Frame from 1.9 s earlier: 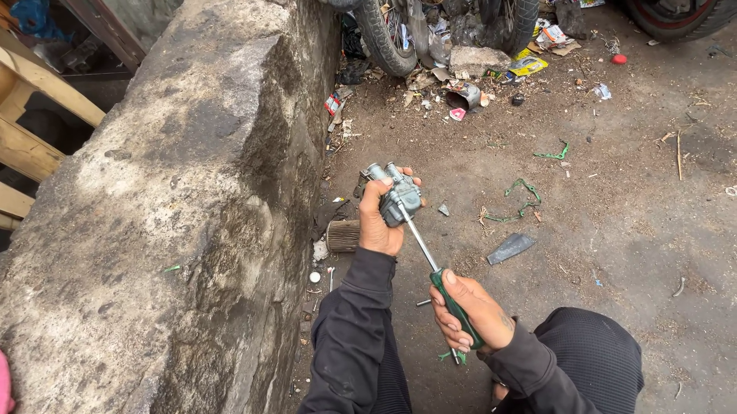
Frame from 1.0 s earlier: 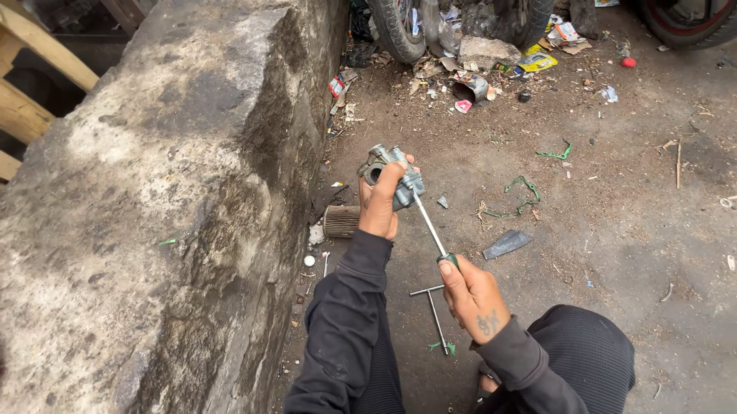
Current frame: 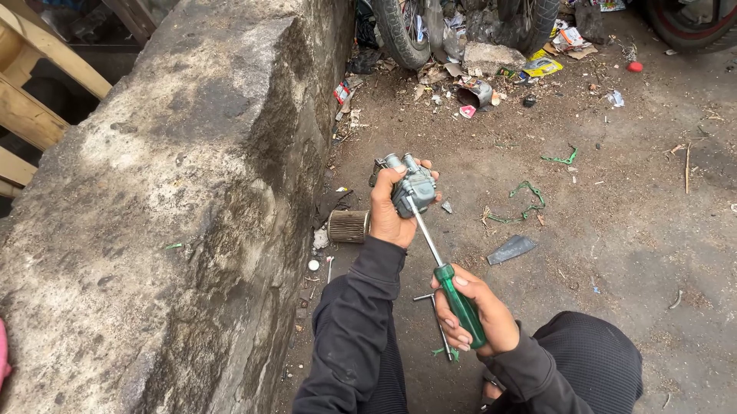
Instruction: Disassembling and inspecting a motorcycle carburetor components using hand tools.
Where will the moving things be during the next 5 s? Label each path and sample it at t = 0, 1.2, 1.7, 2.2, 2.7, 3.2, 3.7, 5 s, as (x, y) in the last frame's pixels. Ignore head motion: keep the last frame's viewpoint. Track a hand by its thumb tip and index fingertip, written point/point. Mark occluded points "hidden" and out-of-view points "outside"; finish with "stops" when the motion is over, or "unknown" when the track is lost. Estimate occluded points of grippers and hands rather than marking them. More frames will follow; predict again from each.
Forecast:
grey metal carburetor: (408, 184) (407, 180) (405, 175) (419, 198) (452, 290) (461, 296) (461, 298) (439, 216)
green-handled screwdriver: (443, 271) (450, 268) (449, 269) (455, 295) (464, 379) (470, 389) (469, 395) (480, 336)
left hand: (399, 169)/(414, 162) (404, 169)/(416, 155) (407, 167)/(418, 155) (430, 191)/(438, 183) (468, 285)/(462, 265) (478, 293)/(473, 276) (479, 298)/(473, 279) (450, 214)/(443, 180)
right hand: (458, 276)/(434, 286) (466, 272)/(437, 280) (466, 268)/(433, 277) (474, 320)/(452, 323) (478, 392)/(455, 407) (486, 401)/outside (479, 408)/outside (487, 368)/(459, 347)

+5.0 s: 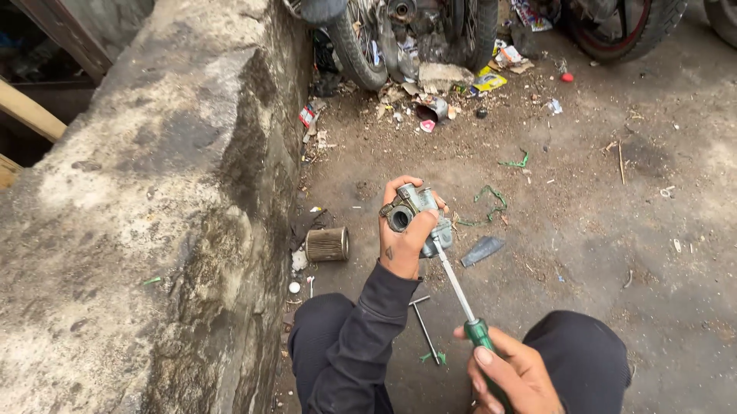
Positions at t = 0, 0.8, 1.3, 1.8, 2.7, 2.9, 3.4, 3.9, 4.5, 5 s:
grey metal carburetor: (419, 216) (373, 219) (382, 215) (385, 213) stops
green-handled screwdriver: (474, 325) (476, 263) (444, 288) (457, 285) (463, 286) stops
left hand: (430, 213)/(417, 182) (380, 205)/(361, 184) (381, 203)/(371, 183) (387, 201)/(373, 182) (389, 200)/(375, 180) (390, 199)/(378, 182) (391, 201)/(374, 179) stops
right hand: (486, 354)/(456, 340) (506, 300)/(472, 261) (472, 313)/(448, 289) (486, 310)/(461, 286) (491, 310)/(465, 287) (491, 308)/(465, 287) (491, 311)/(460, 297) (489, 309)/(457, 295) (493, 310)/(461, 295) (470, 322)/(471, 282)

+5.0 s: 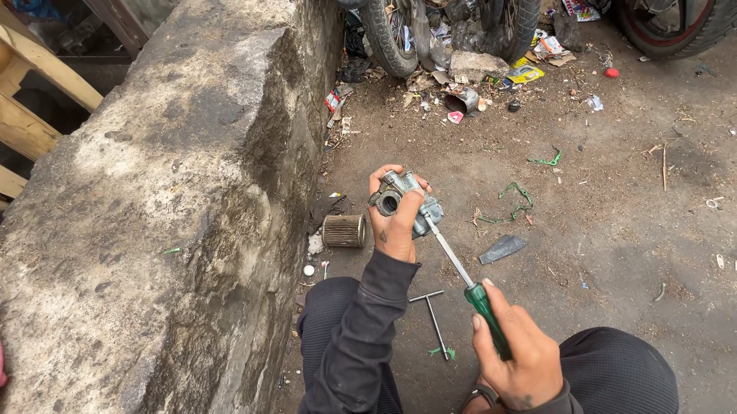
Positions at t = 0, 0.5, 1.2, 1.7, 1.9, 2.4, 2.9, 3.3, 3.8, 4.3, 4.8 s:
grey metal carburetor: (409, 204) (408, 203) (409, 204) (407, 203) (410, 204) (417, 207) (424, 210) (434, 213) (419, 218) (423, 216) (435, 217)
green-handled screwdriver: (473, 290) (482, 282) (483, 284) (483, 284) (482, 287) (483, 292) (483, 296) (502, 315) (446, 346) (447, 301) (447, 301)
left hand: (416, 192)/(399, 169) (418, 192)/(399, 169) (421, 194)/(401, 171) (423, 193)/(399, 170) (427, 195)/(403, 169) (438, 201)/(412, 171) (447, 208)/(420, 172) (459, 213)/(434, 177) (440, 212)/(413, 179) (444, 207)/(412, 179) (447, 221)/(413, 180)
right hand: (476, 322)/(483, 283) (488, 316)/(504, 294) (488, 310)/(505, 296) (488, 303)/(502, 289) (482, 307)/(506, 296) (482, 313)/(490, 287) (473, 308)/(504, 301) (500, 322)/(495, 296) (442, 334)/(447, 329) (456, 252)/(467, 225) (467, 251)/(477, 225)

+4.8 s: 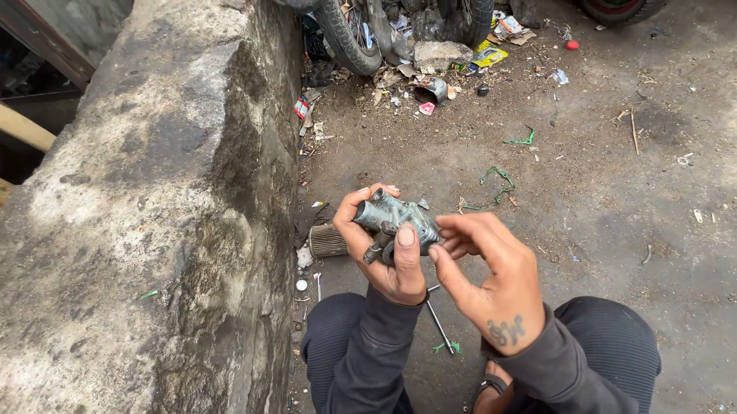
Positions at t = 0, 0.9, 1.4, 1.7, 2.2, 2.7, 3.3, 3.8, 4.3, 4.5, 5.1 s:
grey metal carburetor: (395, 225) (414, 252) (412, 265) (404, 264) (396, 242) (382, 244) (369, 242) (372, 242) stops
left hand: (408, 228)/(367, 190) (459, 268)/(389, 234) (431, 260)/(398, 266) (450, 290)/(380, 257) (424, 269)/(356, 222) (411, 276)/(342, 225) (393, 267)/(329, 221) (398, 271)/(336, 220) (398, 267)/(337, 218) stops
right hand: (437, 253)/(441, 225) (442, 261)/(442, 237) (436, 267)/(432, 244) (433, 271)/(435, 252) (436, 260)/(437, 241) (422, 264)/(424, 241) (414, 262)/(420, 241) (418, 264)/(424, 244) (415, 266)/(428, 252) (418, 265)/(422, 242) (420, 262)/(425, 240)

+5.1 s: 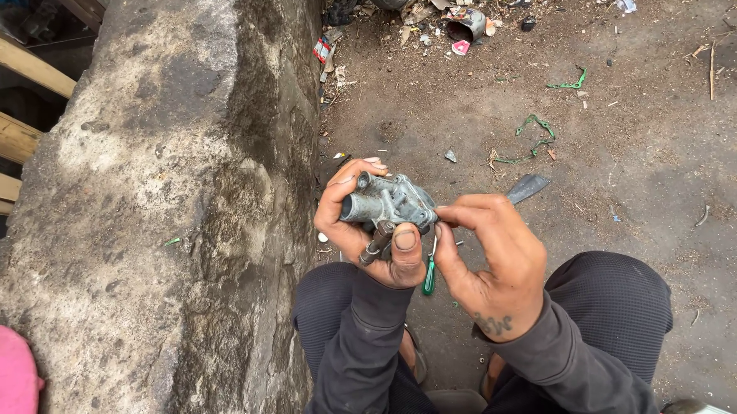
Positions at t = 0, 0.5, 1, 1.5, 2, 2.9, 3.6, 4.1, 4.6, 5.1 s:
grey metal carburetor: (389, 207) (383, 208) (384, 200) (375, 205) (382, 211) (414, 238) (437, 256) (424, 252) (432, 265) (429, 269)
small metal screw: (438, 221) (427, 221) (424, 221) (464, 206) (463, 231) (460, 308) stops
left hand: (415, 236)/(354, 185) (402, 226)/(352, 186) (392, 203)/(357, 167) (352, 190)/(341, 171) (339, 182)/(361, 173) (379, 210)/(413, 201) (405, 221)/(427, 220) (419, 247)/(414, 205) (457, 291)/(436, 229) (453, 297)/(430, 233)
right hand: (440, 232)/(447, 208) (429, 232)/(435, 211) (424, 231)/(427, 196) (474, 206)/(471, 197) (501, 258)/(497, 253) (385, 216)/(398, 208) (547, 221)/(530, 215) (482, 263)/(469, 251) (490, 270)/(480, 261) (486, 274)/(475, 263)

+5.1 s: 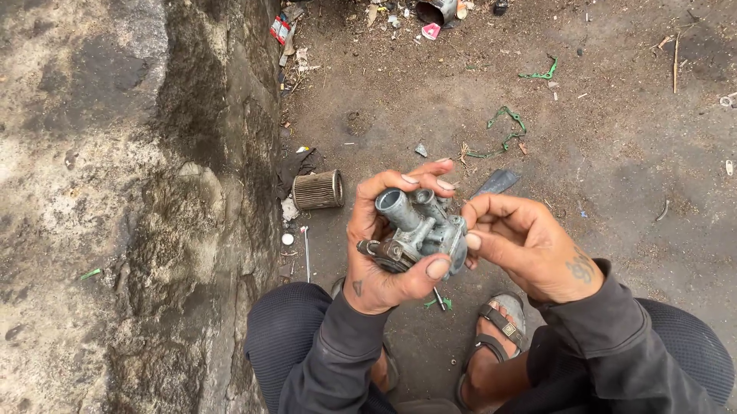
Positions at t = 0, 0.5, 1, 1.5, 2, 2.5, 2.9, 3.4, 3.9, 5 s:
grey metal carburetor: (417, 235) (427, 246) (411, 224) (347, 196) (322, 188) (330, 204) (337, 221) (327, 208) (311, 190) (299, 188)
green-handled screwdriver: hidden hidden hidden hidden (434, 66) (467, 95) (506, 130) (586, 202) (408, 283) (397, 303)
left hand: (445, 264)/(416, 194) (472, 280)/(430, 213) (457, 263)/(415, 188) (294, 176)/(340, 145) (259, 173)/(295, 155) (281, 187)/(313, 164) (291, 213)/(323, 184) (274, 194)/(317, 176) (278, 176)/(302, 162) (279, 182)/(294, 159)
right hand: (472, 239)/(459, 229) (484, 236)/(461, 219) (458, 229)/(449, 214) (394, 217)/(388, 216) (426, 99)/(432, 96) (364, 187)/(353, 176) (375, 205)/(358, 189) (537, 254)/(559, 217) (447, 281)/(425, 283) (438, 290)/(412, 305)

